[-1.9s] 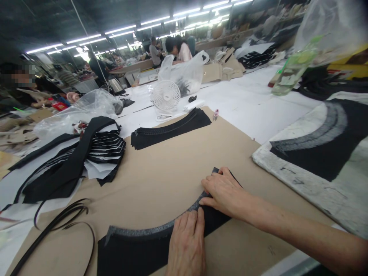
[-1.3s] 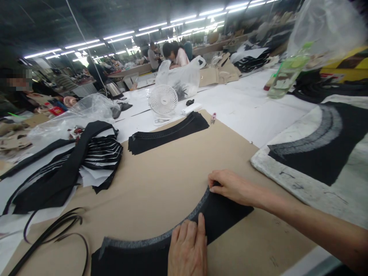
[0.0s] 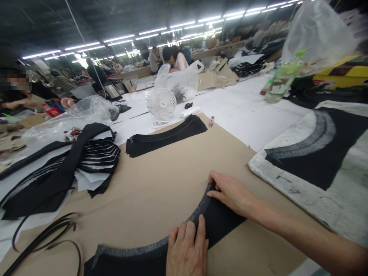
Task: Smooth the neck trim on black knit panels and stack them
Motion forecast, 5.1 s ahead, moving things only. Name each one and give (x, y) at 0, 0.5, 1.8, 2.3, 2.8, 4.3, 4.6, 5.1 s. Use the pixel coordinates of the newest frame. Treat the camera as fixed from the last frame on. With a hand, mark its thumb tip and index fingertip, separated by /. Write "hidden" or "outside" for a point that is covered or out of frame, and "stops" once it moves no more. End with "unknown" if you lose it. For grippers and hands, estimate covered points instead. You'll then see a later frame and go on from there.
black knit panel with grey neck trim: (164, 257) (164, 256) (171, 258) (165, 274) outside (187, 271) stops
left hand: (204, 235)/(202, 217) (204, 233)/(201, 216) (211, 241)/(204, 220) outside/(132, 255) outside (113, 274)/(123, 273) outside/(123, 272) outside/(120, 274)
right hand: (211, 193)/(211, 185) (216, 183)/(213, 185) (226, 204)/(216, 194) unknown

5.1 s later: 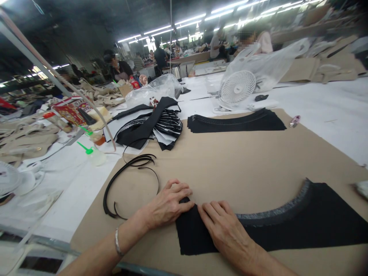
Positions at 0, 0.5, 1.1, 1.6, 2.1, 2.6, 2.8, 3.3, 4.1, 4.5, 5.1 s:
black knit panel with grey neck trim: (259, 235) (260, 235) (255, 234) (255, 234) (253, 232) (252, 231) (251, 231) (251, 230) (246, 226) stops
left hand: (187, 206)/(194, 205) (180, 203)/(188, 203) (180, 211)/(190, 204) (179, 210)/(189, 204) (183, 197)/(190, 199) (179, 198)/(187, 199) (179, 199)/(187, 199) (174, 192)/(183, 192) (170, 202)/(180, 197) stops
right hand: (211, 219)/(199, 211) (211, 218)/(199, 211) (197, 212)/(190, 206) (198, 208)/(189, 201) (194, 209)/(189, 200) (196, 210)/(190, 203) (195, 210)/(189, 201) (195, 210)/(188, 200) (189, 206)/(181, 196) (188, 205)/(179, 196) (186, 202)/(179, 196)

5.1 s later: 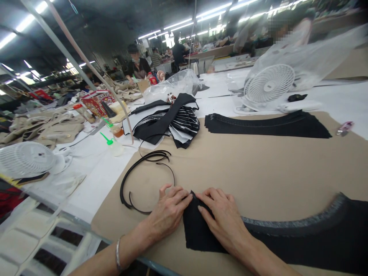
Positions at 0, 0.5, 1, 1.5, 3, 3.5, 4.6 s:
black knit panel with grey neck trim: (274, 247) (272, 246) (271, 245) (270, 245) (261, 240) (264, 241) (259, 238)
right hand: (203, 206)/(195, 198) (204, 203)/(196, 193) (205, 204)/(197, 195) (206, 203)/(197, 197) (219, 210)/(197, 197) (219, 210)/(197, 195) (213, 208)/(193, 193)

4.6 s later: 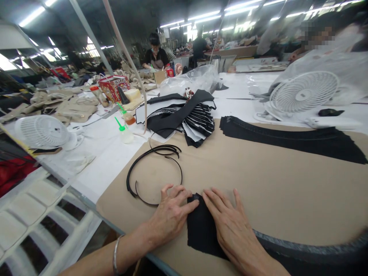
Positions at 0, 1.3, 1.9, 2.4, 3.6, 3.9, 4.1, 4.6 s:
left hand: (189, 209)/(200, 204) (188, 211)/(197, 204) (188, 212)/(197, 204) (188, 213)/(196, 203) (188, 212)/(196, 203) (185, 211)/(195, 204) (185, 210)/(194, 203) (178, 200)/(192, 205)
right hand: (222, 215)/(202, 195) (201, 217)/(200, 194) (202, 213)/(198, 192) (198, 215)/(196, 191) (194, 214)/(194, 189) (220, 213)/(207, 194) (216, 217)/(203, 202) (218, 218)/(208, 205)

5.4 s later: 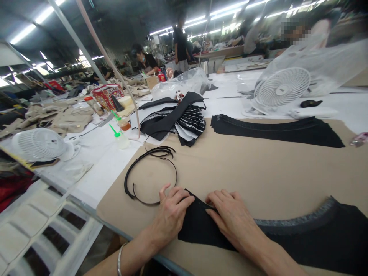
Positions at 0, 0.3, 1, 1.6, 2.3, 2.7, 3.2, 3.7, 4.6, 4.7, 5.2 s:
black knit panel with grey neck trim: (259, 239) (258, 238) (258, 239) (263, 240) (262, 240) (265, 242) (266, 244) (269, 246) (277, 252) (280, 253) (283, 254)
left hand: (185, 202)/(196, 201) (187, 210)/(197, 205) (187, 209)/(198, 207) (207, 211)/(219, 212) (215, 211)/(224, 219) (211, 218)/(224, 216) (214, 222)/(233, 218) (210, 222)/(235, 222) (230, 229)/(252, 229) (235, 233)/(252, 232) (240, 235)/(264, 232)
right hand: (210, 209)/(208, 208) (210, 209)/(208, 209) (216, 215)/(214, 212) (228, 220)/(229, 219) (235, 221)/(233, 222) (245, 224)/(240, 229) (251, 227)/(247, 233) (262, 233)/(263, 239) (302, 256)/(305, 255) (305, 257)/(307, 256) (319, 251)/(317, 259)

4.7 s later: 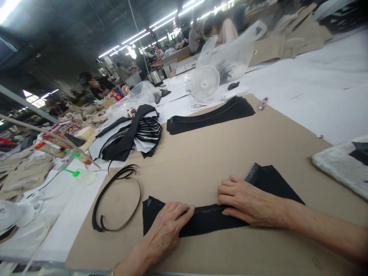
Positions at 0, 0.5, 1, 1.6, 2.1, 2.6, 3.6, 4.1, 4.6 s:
left hand: (182, 219)/(196, 211) (187, 219)/(204, 207) (197, 221)/(211, 207) (213, 223)/(224, 206) (215, 219)/(228, 201) (219, 219)/(231, 204) (230, 215)/(241, 197) (236, 205)/(246, 199) (240, 213)/(248, 195)
right hand: (224, 212)/(227, 211) (231, 203)/(232, 210) (234, 208)/(236, 212) (234, 208)/(236, 211) (240, 206)/(240, 201) (247, 203)/(250, 202) (254, 203)/(255, 197) (258, 194)/(253, 190) (263, 195)/(266, 194)

